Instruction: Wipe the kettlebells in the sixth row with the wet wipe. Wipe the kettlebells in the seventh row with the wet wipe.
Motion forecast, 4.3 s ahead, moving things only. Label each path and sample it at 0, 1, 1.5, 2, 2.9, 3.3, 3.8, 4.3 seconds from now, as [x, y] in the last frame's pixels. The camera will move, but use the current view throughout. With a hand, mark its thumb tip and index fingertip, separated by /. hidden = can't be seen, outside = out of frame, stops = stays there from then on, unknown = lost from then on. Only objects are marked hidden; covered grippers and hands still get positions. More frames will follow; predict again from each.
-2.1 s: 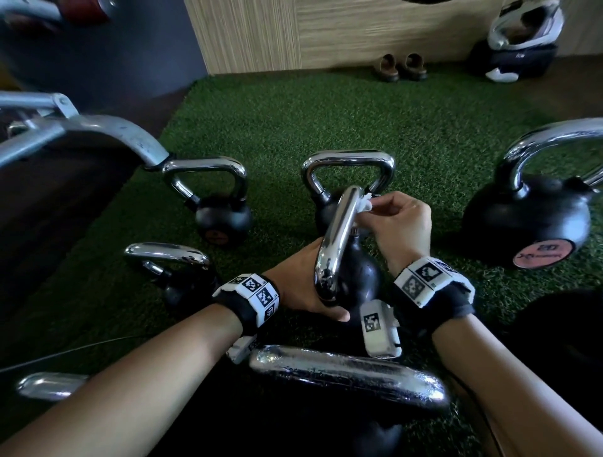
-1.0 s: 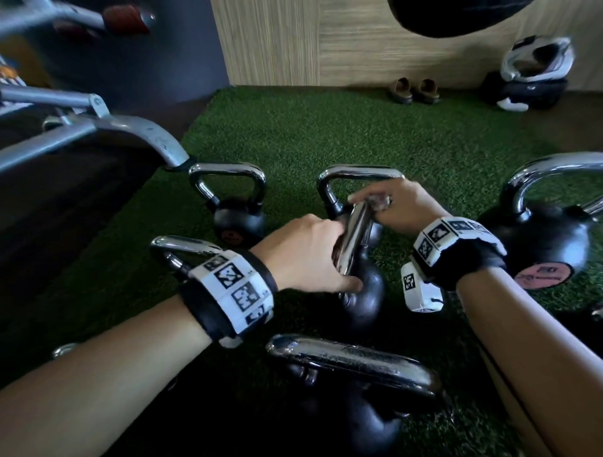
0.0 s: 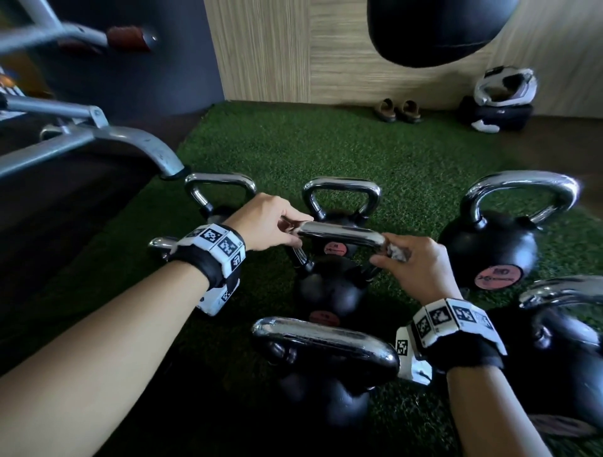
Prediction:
white wet wipe: [397, 252] [322, 340] [353, 343] [406, 373] [371, 307] [335, 291] [333, 348] [255, 327]
left hand: [302, 245]/[313, 217] [297, 422]/[295, 368] [299, 424]/[298, 365] [301, 425]/[297, 362] [284, 267]/[297, 251] [331, 281]/[349, 275] [329, 350]/[341, 327] [247, 328]/[255, 303]
right hand: [372, 260]/[382, 236] [338, 347]/[312, 321] [371, 353]/[341, 340] [398, 368]/[392, 359] [375, 326]/[381, 294] [335, 286]/[364, 269] [345, 404]/[359, 368] [341, 392]/[346, 364]

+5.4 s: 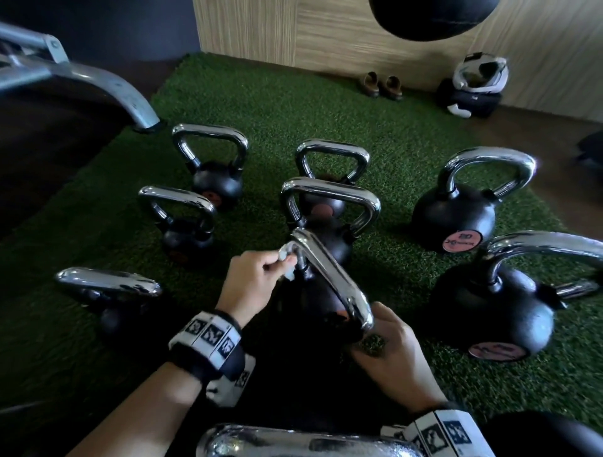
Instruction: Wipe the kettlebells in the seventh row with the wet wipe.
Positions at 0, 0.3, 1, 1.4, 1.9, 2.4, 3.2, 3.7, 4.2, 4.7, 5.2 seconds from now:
white wet wipe: [288, 258] [304, 255] [312, 239] [317, 285] [324, 334] [313, 313] [321, 226] [353, 255] [334, 264] [340, 242] [338, 225]
left hand: [293, 257]/[272, 282] [301, 251]/[284, 269] [307, 239]/[311, 227] [316, 286]/[314, 277] [322, 340]/[323, 328] [313, 319]/[308, 310] [312, 227]/[323, 233] [342, 361]/[310, 261] [328, 337]/[331, 263] [334, 339]/[329, 260] [333, 332]/[326, 258]
right hand: [346, 346]/[347, 335] [338, 308]/[333, 285] [318, 305]/[326, 270] [318, 304]/[326, 272] [319, 304]/[328, 274] [326, 299]/[328, 272] [325, 239]/[329, 221] [356, 257]/[361, 250] [337, 260]/[337, 254] [337, 247]/[338, 235] [344, 235]/[339, 216]

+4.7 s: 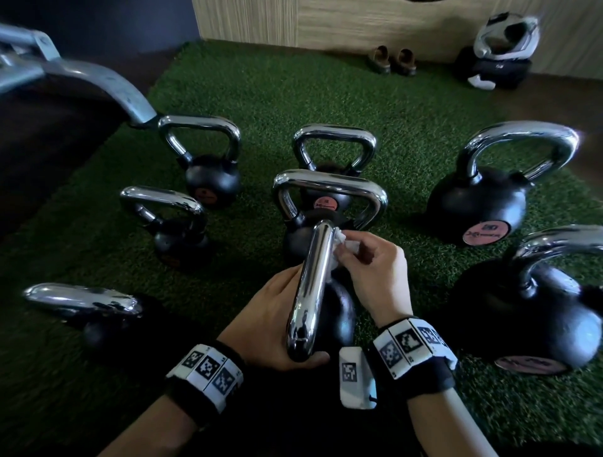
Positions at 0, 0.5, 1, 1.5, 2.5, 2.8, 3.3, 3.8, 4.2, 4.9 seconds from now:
white wet wipe: [341, 241] [337, 223] [322, 272] [308, 343] [315, 347] [318, 325] [329, 276] [337, 243] [301, 256] [323, 325]
left hand: [333, 357]/[324, 267] [331, 351]/[323, 263] [325, 355]/[330, 266] [317, 345]/[315, 284] [321, 359]/[331, 269] [322, 365]/[323, 281] [326, 361]/[328, 270] [325, 361]/[322, 262] [322, 366]/[323, 274] [315, 249]/[341, 241]
right hand: [337, 247]/[338, 234] [344, 234]/[338, 212] [328, 277]/[321, 265] [313, 333]/[321, 331] [310, 323]/[299, 318] [309, 313]/[297, 306] [313, 287]/[316, 276] [334, 241]/[340, 247] [329, 255]/[332, 259] [265, 323]/[324, 312]

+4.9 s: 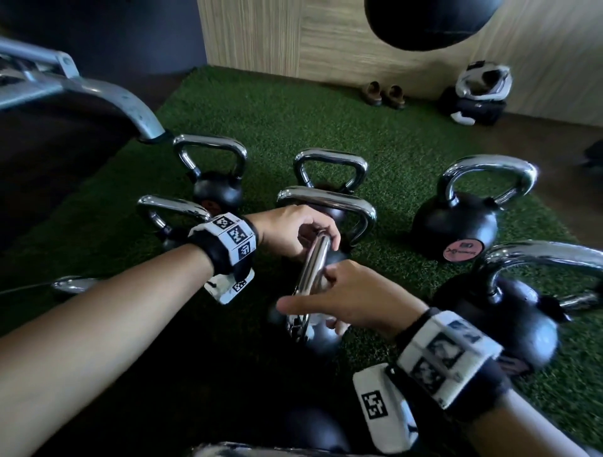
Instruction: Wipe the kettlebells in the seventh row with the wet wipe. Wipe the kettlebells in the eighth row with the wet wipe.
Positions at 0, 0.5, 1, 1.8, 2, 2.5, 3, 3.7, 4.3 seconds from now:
white wet wipe: [320, 316] [342, 295] [371, 283] [386, 416] [353, 444] outside outside outside outside
black kettlebell with chrome handle: [307, 300] [301, 297] [298, 309] stops
left hand: [313, 256]/[336, 249] [283, 260]/[290, 245] [266, 295]/[269, 256] [199, 376]/[231, 356] [210, 431]/[239, 408] outside outside outside outside
right hand: [273, 310]/[321, 308] [319, 312]/[326, 301] [349, 294]/[348, 268] [392, 432]/[373, 406] outside outside outside outside outside

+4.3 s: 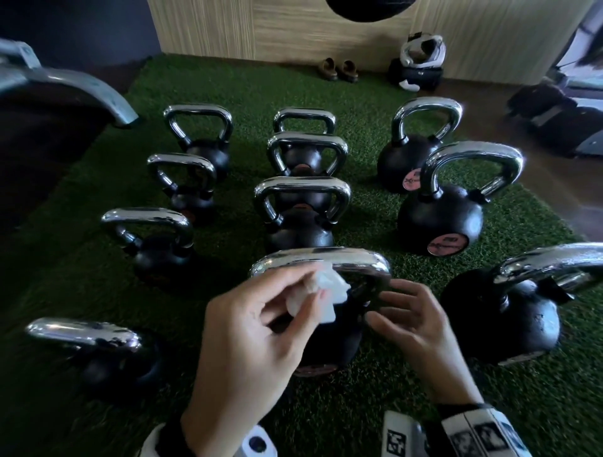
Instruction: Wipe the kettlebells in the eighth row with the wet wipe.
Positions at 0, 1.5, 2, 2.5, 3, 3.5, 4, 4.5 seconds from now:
white wet wipe: [318, 292] [262, 313] [298, 265] [307, 259] [322, 254] [334, 276] [353, 343] [337, 333]
black kettlebell with chrome handle: [317, 310] [314, 309] [330, 304] stops
left hand: [324, 292]/[323, 268] [261, 313]/[258, 305] [298, 267]/[287, 255] [301, 253]/[295, 249] [315, 262]/[310, 241] [332, 291]/[327, 275] [348, 361]/[344, 357] [331, 344]/[330, 332]
right hand: [370, 320]/[384, 289] [337, 306]/[345, 286] [374, 370]/[356, 343] [322, 294]/[323, 277] [329, 294]/[327, 284] [326, 290]/[325, 280] [332, 299]/[334, 296] [342, 283]/[332, 290]

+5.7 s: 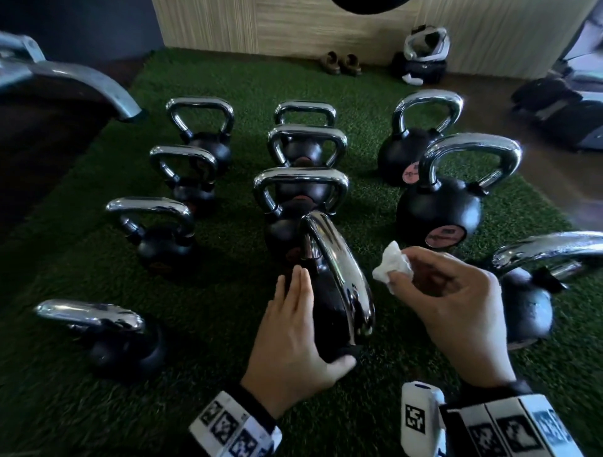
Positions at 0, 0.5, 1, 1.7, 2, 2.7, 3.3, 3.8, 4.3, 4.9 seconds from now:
white wet wipe: [392, 265] [385, 281] [345, 258] [349, 222] [346, 231] [327, 294] [331, 323] [322, 319] [336, 286] [343, 239]
black kettlebell with chrome handle: [330, 294] [331, 287] [320, 286] stops
left hand: [357, 356]/[304, 266] [350, 337]/[316, 262] [319, 299]/[329, 253] [326, 289]/[326, 256] [333, 283]/[325, 251] [316, 290]/[315, 280] [307, 277]/[315, 264] [308, 276]/[315, 270] [306, 277]/[317, 265] [309, 275]/[313, 255]
right hand: [392, 277]/[397, 257] [384, 288]/[389, 272] [346, 255]/[343, 252] [350, 224]/[351, 207] [351, 235]/[347, 215] [325, 307]/[330, 288] [330, 321]/[320, 307] [319, 310]/[307, 303] [324, 284]/[318, 273] [333, 249]/[345, 246]

